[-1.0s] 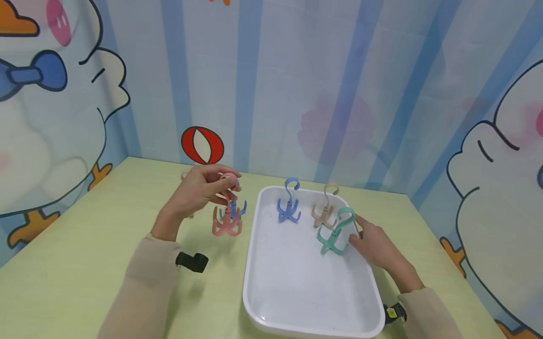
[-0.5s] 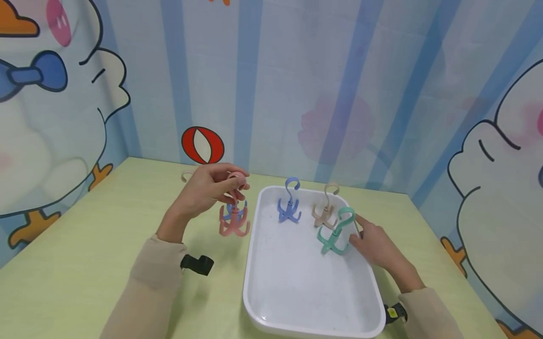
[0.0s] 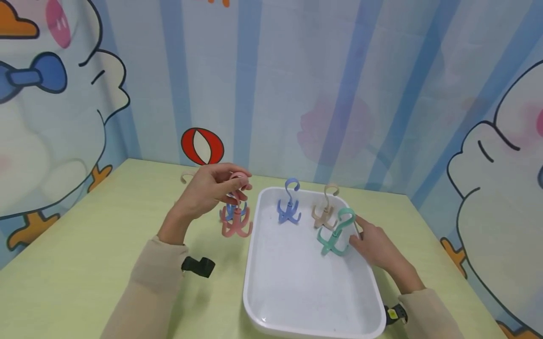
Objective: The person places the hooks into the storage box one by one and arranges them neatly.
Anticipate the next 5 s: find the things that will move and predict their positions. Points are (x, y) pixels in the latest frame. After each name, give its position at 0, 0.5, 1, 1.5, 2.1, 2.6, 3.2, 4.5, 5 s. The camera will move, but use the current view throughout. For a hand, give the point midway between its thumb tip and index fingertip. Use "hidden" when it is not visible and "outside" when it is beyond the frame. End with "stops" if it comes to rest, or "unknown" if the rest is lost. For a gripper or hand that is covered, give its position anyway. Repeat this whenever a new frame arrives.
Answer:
pink plastic claw hook: (237, 211) (245, 210) (252, 209) (260, 207) (272, 209) (276, 212) (289, 207) (294, 218) (293, 221)
left hand: (249, 180) (257, 179) (263, 178) (270, 177) (282, 181) (287, 184) (299, 180) (305, 195) (304, 199)

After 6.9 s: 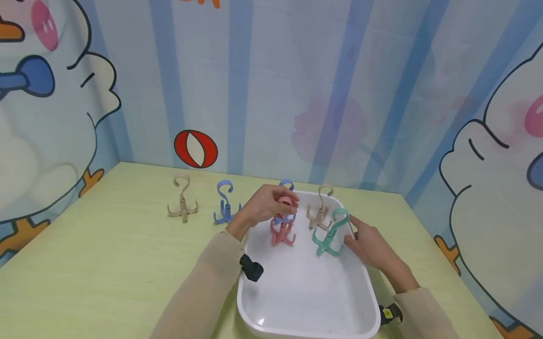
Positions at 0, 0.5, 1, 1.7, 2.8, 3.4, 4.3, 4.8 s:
left hand: (295, 203) (294, 195) (285, 181) (240, 170) (233, 183) (235, 189) (237, 187) (239, 185)

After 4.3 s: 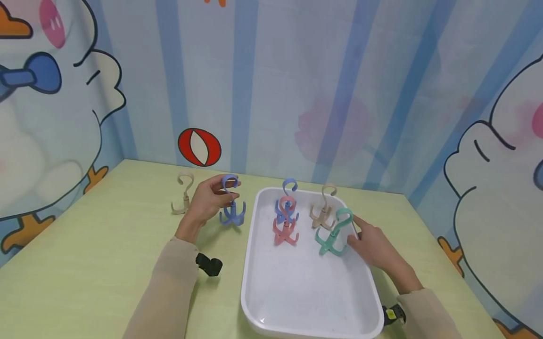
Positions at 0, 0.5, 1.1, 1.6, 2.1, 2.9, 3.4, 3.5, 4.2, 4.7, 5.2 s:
blue plastic claw hook: (232, 203) (234, 202) (235, 200) (236, 198) (238, 197) (247, 198) (253, 199) (255, 200) (262, 204) (274, 210) (282, 210)
left hand: (240, 186) (243, 183) (243, 179) (244, 177) (247, 176) (255, 175) (262, 176) (263, 176) (271, 182) (284, 188) (292, 189)

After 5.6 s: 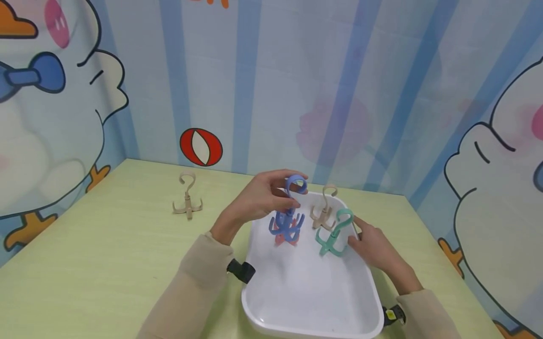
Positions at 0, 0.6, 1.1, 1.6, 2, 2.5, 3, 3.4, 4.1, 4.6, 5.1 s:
blue plastic claw hook: (290, 211) (299, 214) (308, 219) (315, 227) (319, 231) (324, 240) (328, 252) (329, 257) (331, 260) stops
left hand: (300, 191) (309, 191) (318, 196) (325, 202) (328, 208) (334, 219) (338, 231) (338, 237) (339, 240) (339, 242) (339, 245)

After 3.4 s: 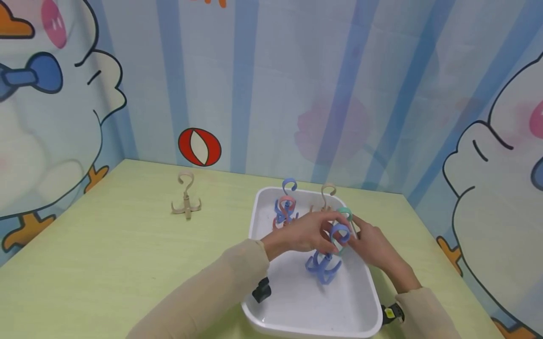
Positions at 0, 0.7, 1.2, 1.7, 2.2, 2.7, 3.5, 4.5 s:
left hand: (337, 236) (338, 239) (338, 241) (338, 244) (333, 242) (328, 222) (294, 184) (252, 179)

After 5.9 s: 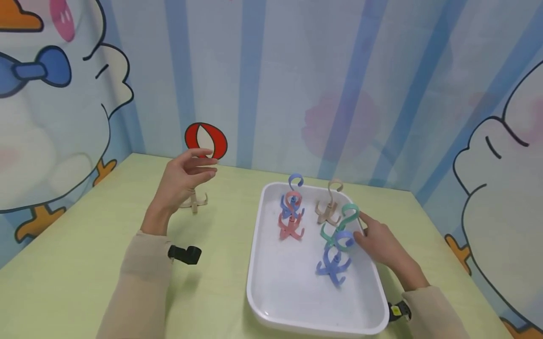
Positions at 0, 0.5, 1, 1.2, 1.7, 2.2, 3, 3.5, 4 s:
left hand: (217, 163) (202, 158) (195, 160) (195, 162) (201, 169) (201, 171) (203, 175) (206, 176) (210, 173)

